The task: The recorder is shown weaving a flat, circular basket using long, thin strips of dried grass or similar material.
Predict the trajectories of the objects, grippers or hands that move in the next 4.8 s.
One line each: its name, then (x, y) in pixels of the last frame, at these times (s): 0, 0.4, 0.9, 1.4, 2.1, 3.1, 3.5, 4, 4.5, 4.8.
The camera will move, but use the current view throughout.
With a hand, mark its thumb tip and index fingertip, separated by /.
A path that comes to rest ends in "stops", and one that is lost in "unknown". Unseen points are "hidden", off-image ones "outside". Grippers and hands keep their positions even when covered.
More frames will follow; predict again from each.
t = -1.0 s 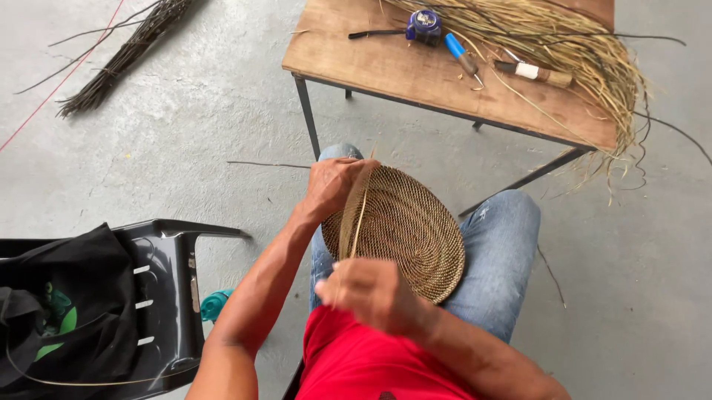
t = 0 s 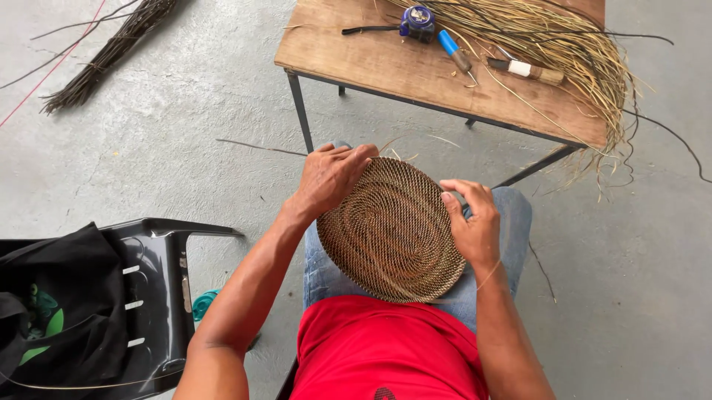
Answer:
oval woven basket: (390, 230) (390, 226) (404, 224) (413, 178) (405, 183) (429, 191) (433, 201) (436, 201) (428, 215) (412, 217)
thin pale weaving strip: (489, 273) (432, 331) (441, 341) (390, 312) hidden hidden (485, 212) (578, 262) (569, 228) (555, 275)
left hand: (367, 160)/(371, 150) (391, 161)/(399, 144) (343, 154)/(324, 134) (351, 167)/(354, 151) (359, 139)/(367, 139) (357, 190)/(365, 170) (368, 193)/(380, 177) (379, 207)/(384, 182) (373, 206)/(378, 188) (354, 222)/(359, 203)
right hand: (443, 194)/(446, 182) (448, 199)/(451, 186) (470, 211)/(475, 198) (474, 215)/(474, 194) (458, 217)/(462, 194) (505, 195)/(493, 177) (496, 204)/(486, 189) (496, 216)/(492, 196) (495, 207)/(502, 187) (454, 161)/(458, 152)

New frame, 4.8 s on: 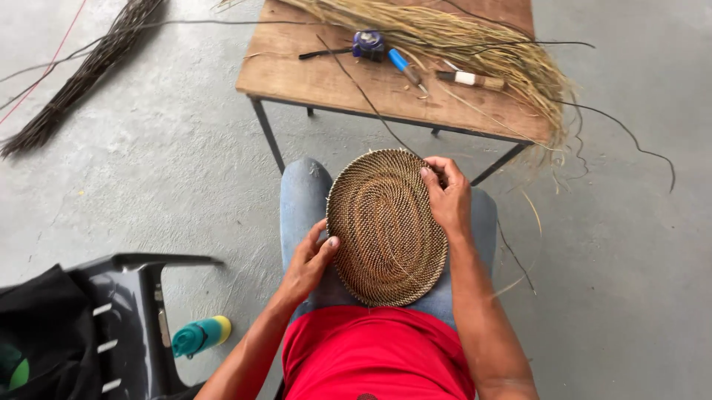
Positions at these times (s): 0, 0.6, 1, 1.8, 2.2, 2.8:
oval woven basket: (387, 228) (374, 235) (370, 233) (371, 232) (371, 235) (377, 236)
thin pale weaving strip: (525, 272) (477, 291) (498, 225) (412, 73) (398, 71) (372, 136)
left hand: (331, 236)/(335, 217) (377, 159)/(384, 155) (388, 160)/(387, 155) (379, 166)/(399, 152) (377, 166)/(396, 150) (377, 174)/(398, 164)
right hand: (423, 170)/(426, 162) (407, 175)/(408, 164) (394, 172)/(395, 165) (393, 171)/(402, 162) (379, 189)/(375, 185) (397, 137)/(398, 131)

